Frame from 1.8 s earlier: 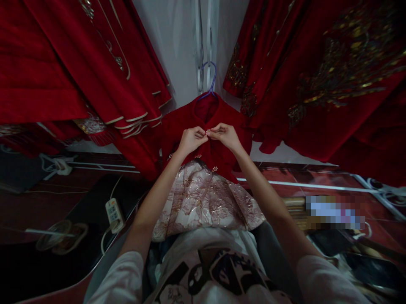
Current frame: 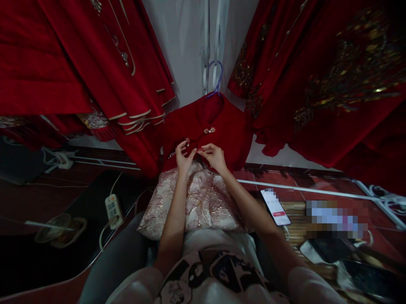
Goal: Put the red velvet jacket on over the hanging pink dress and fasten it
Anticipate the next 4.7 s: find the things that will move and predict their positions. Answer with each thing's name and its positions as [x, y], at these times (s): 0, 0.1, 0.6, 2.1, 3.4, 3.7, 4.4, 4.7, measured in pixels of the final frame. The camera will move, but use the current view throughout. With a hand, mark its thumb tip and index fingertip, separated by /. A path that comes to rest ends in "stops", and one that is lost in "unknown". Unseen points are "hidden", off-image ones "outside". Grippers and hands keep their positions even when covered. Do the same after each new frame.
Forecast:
left hand: [196, 149]/[187, 143] [195, 149]/[187, 143] [192, 146]/[190, 142] [184, 159]/[182, 150] [191, 165]/[186, 162] [191, 164]/[190, 161] stops
right hand: [199, 151]/[202, 149] [199, 150]/[201, 148] [195, 143]/[195, 142] [209, 163]/[211, 160] [205, 162]/[204, 158] [197, 160]/[197, 158] stops

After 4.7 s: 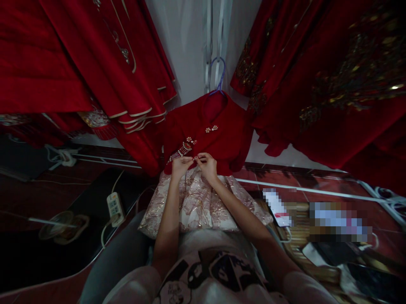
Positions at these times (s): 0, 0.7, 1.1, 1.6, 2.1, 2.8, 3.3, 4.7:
red velvet jacket: [207, 134] [207, 134] [207, 135] [207, 134] [207, 135] [209, 134] [213, 134] [219, 112]
left hand: [193, 161]/[192, 158] [194, 163]/[191, 158] [194, 162]/[191, 160] [196, 161]/[192, 160] [199, 159]/[198, 161] [193, 142]/[195, 142] [213, 131]/[214, 128] [163, 114]/[161, 108]
right hand: [197, 158]/[197, 156] [198, 160]/[199, 156] [204, 162]/[203, 158] [200, 165]/[199, 159] [201, 167]/[203, 160] [208, 168]/[207, 162] [216, 171]/[215, 165] [245, 109]/[245, 116]

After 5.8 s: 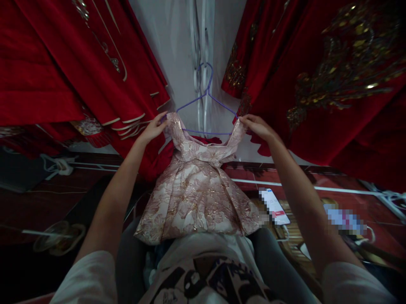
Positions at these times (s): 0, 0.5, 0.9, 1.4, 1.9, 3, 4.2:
left hand: [169, 122]/[169, 113] [162, 119]/[162, 119] [190, 147]/[191, 149] [207, 147]/[208, 148] [204, 150]/[205, 151] [155, 130]/[157, 131] [168, 114]/[169, 114]
right hand: [240, 118]/[241, 122] [254, 121]/[253, 122] [241, 139]/[240, 140] [261, 130]/[259, 132] [262, 128]/[260, 130] [241, 109]/[242, 106] [239, 110]/[240, 111]

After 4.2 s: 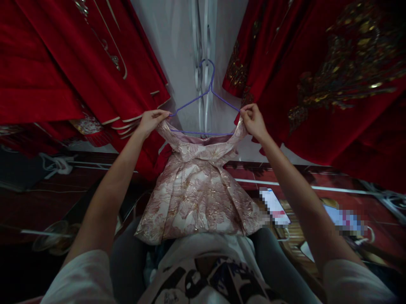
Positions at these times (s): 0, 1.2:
left hand: [169, 113]/[170, 113] [174, 152]/[175, 146]

